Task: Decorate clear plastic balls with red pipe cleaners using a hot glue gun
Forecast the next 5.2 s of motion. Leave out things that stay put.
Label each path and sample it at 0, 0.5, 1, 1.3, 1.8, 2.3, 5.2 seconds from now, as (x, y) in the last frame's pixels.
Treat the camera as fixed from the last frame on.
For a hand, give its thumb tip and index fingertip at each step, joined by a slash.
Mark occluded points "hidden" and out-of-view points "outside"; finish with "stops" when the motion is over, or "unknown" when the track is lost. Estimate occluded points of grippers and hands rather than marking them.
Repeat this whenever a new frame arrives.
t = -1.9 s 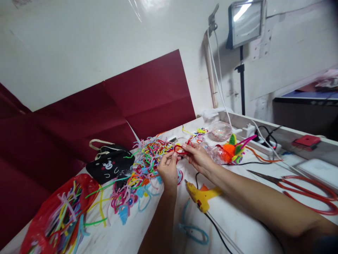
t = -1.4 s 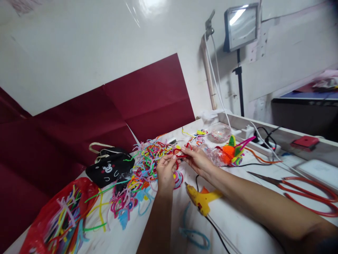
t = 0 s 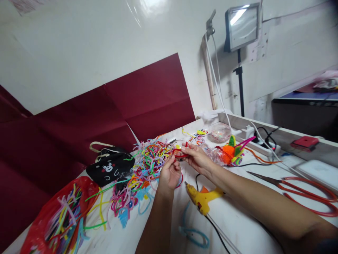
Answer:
red pipe cleaner: (178, 153) (179, 153) (180, 153) (180, 154) (177, 152) (165, 148) (173, 154)
left hand: (176, 155)/(173, 155) (174, 158)/(174, 154) (175, 157)/(175, 151) (175, 158)/(173, 154) (171, 157)/(169, 150) (159, 156)/(156, 148) (168, 159)/(167, 156)
right hand: (179, 150)/(183, 146) (179, 151)/(183, 147) (179, 152)/(184, 146) (179, 152)/(184, 144) (181, 147)/(181, 150) (184, 143)/(187, 141) unknown

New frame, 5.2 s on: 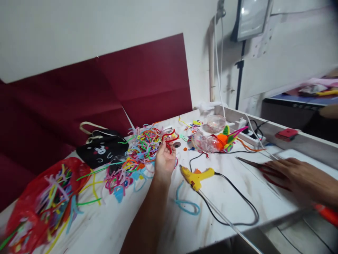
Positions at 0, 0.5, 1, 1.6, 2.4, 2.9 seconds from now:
red pipe cleaner: (170, 138) (171, 140) (176, 141) (187, 146) stops
red-handled scissors: hidden hidden (256, 163) (201, 140) (210, 158) (210, 159)
left hand: (165, 142)/(164, 139) (166, 144)/(165, 139) (174, 141)/(170, 141) (186, 144)/(183, 146) (188, 145)/(184, 147) (190, 145)/(185, 148)

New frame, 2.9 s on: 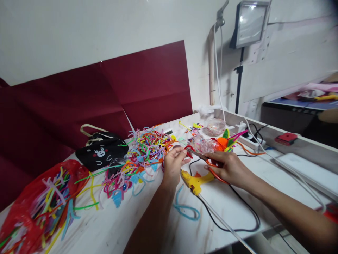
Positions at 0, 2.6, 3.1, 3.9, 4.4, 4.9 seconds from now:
red pipe cleaner: (189, 150) (190, 158) (192, 159) (192, 156) stops
red-handled scissors: (210, 162) (214, 159) (218, 163) (224, 170) (224, 174) (223, 174)
right hand: (207, 165)/(200, 159) (219, 160)/(209, 157) unknown

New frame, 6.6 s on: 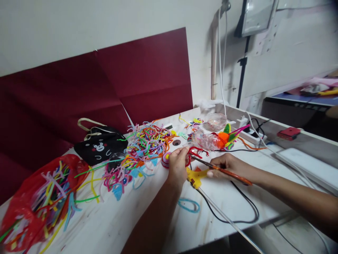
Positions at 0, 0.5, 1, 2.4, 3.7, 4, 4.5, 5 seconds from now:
red pipe cleaner: (194, 152) (185, 147) (186, 147) (193, 162) stops
red-handled scissors: (221, 170) (237, 168) (233, 163) (237, 163) stops
left hand: (191, 144)/(187, 152) (179, 142)/(177, 143) (178, 139)/(176, 142) (192, 157)/(189, 161) (194, 160)/(191, 160) stops
right hand: (206, 178)/(221, 176) (227, 177)/(235, 172) (233, 159)/(228, 158) (196, 159)/(197, 162) stops

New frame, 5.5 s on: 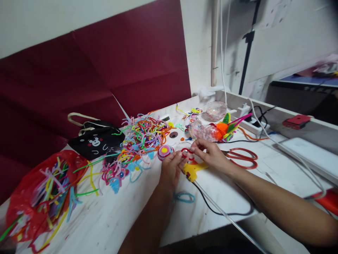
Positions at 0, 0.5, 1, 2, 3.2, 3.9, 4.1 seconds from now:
red pipe cleaner: (186, 152) (178, 146) (183, 149) (186, 150) (186, 150) (189, 152) (189, 152)
left hand: (184, 150)/(181, 153) (169, 150)/(169, 145) (175, 152)/(175, 146) (183, 150)/(178, 152) (182, 151)/(179, 151) (185, 152)/(181, 154) (185, 152)/(181, 154)
right hand: (191, 148)/(192, 151) (190, 146)/(191, 143) (188, 148)/(191, 140) (186, 152)/(189, 142) (190, 148)/(189, 140) (189, 150)/(190, 142) (189, 150)/(190, 143)

